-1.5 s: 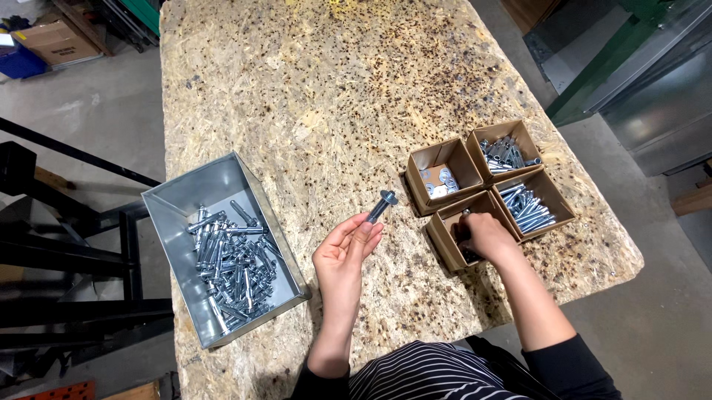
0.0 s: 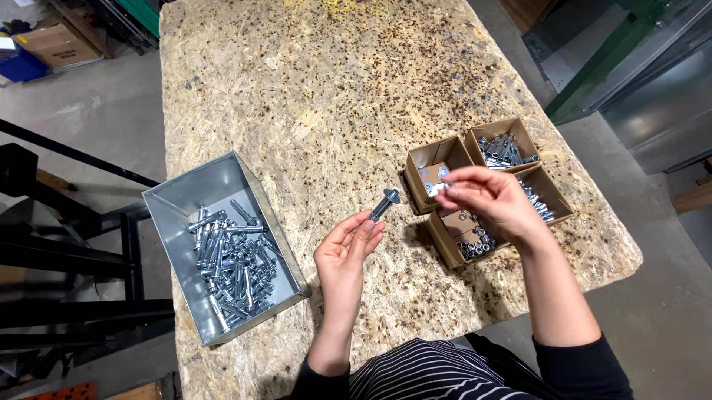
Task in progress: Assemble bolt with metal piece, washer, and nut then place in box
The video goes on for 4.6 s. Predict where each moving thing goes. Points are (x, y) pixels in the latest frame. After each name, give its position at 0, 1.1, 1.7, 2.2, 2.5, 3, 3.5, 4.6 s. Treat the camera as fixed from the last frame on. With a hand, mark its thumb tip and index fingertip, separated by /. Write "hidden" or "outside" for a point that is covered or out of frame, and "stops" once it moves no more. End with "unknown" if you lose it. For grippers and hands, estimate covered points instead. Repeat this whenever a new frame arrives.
steel bolt with sleeve and washer: (383, 206) (369, 216) (358, 220) (361, 223) (366, 220) (368, 221) (372, 220) (375, 214)
small steel hex nut: (443, 189) (383, 201) (371, 206) (384, 206) (396, 204) (397, 206) (399, 205) (404, 201)
left hand: (369, 225)/(368, 213) (357, 234)/(355, 222) (347, 241)/(342, 227) (353, 238)/(345, 223) (360, 237)/(346, 220) (363, 236)/(349, 219) (363, 236)/(352, 218) (357, 230)/(346, 212)
right hand: (450, 200)/(441, 186) (382, 207)/(373, 193) (374, 216)/(361, 189) (386, 212)/(375, 195) (399, 200)/(392, 206) (401, 199)/(395, 212) (408, 200)/(398, 200) (406, 207)/(397, 196)

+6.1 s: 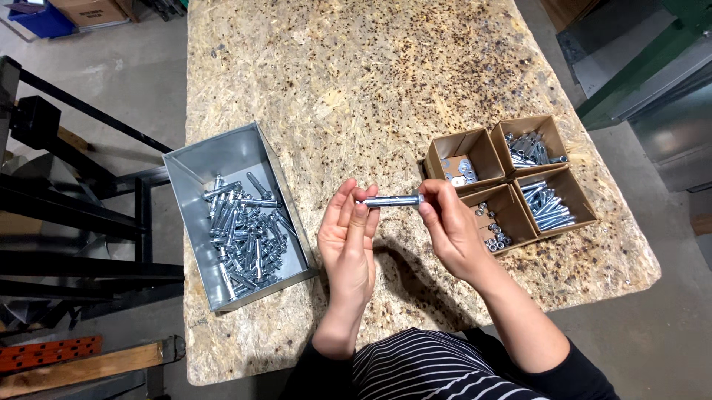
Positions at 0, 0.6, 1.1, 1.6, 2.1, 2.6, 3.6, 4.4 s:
left hand: (363, 206)/(353, 184) (374, 211)/(364, 186) (356, 205)/(348, 184) (378, 213)/(372, 189) (353, 204)/(343, 184) (356, 207)/(349, 184) (356, 206)/(348, 184) (369, 214)/(362, 183)
right hand: (425, 207)/(416, 197) (432, 190)/(430, 226) (421, 209)/(414, 201) (428, 195)/(415, 213) (421, 211)/(410, 202) (423, 207)/(413, 225) (422, 204)/(410, 222) (420, 188)/(434, 223)

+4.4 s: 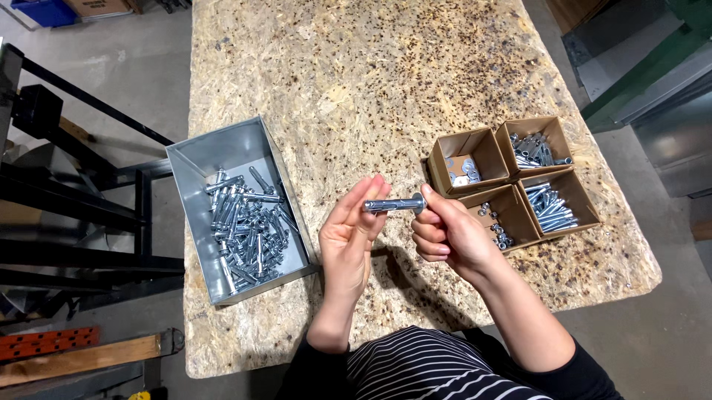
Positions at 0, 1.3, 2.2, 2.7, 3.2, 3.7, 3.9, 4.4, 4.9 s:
steel bolt with sleeve and washer: (394, 204) (244, 227) hidden hidden hidden hidden hidden hidden hidden
long bare steel bolt: hidden hidden hidden hidden (550, 187) (470, 205) (464, 211) (413, 184) (399, 187)
left hand: (372, 210)/(365, 179) (261, 219)/(242, 220) (455, 203)/(459, 185) (464, 206)/(469, 190) (457, 205)/(462, 189) (457, 208)/(454, 196) (441, 203)/(444, 198) (385, 187)/(392, 187) (369, 193)/(378, 190)
right hand: (423, 185)/(436, 221) (463, 197)/(463, 221) (576, 202)/(565, 216) (529, 193)/(545, 188) (534, 187)/(540, 182) (452, 206)/(459, 178) (456, 214)/(462, 178) (536, 175)/(539, 167) (513, 157)/(511, 143)

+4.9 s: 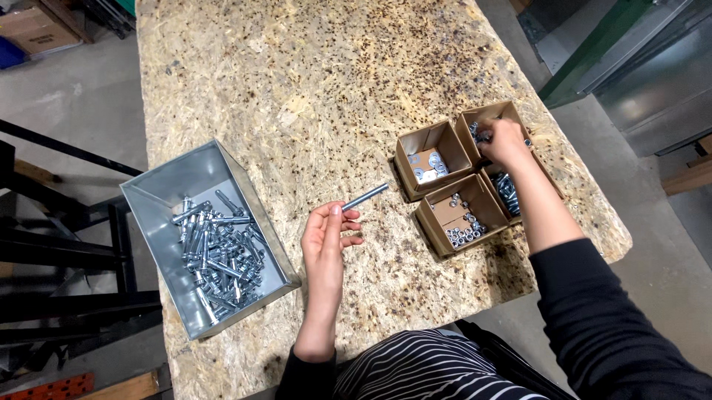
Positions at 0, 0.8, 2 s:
right hand: (479, 146)/(475, 132) (486, 144)/(483, 135) (434, 158)/(420, 145)

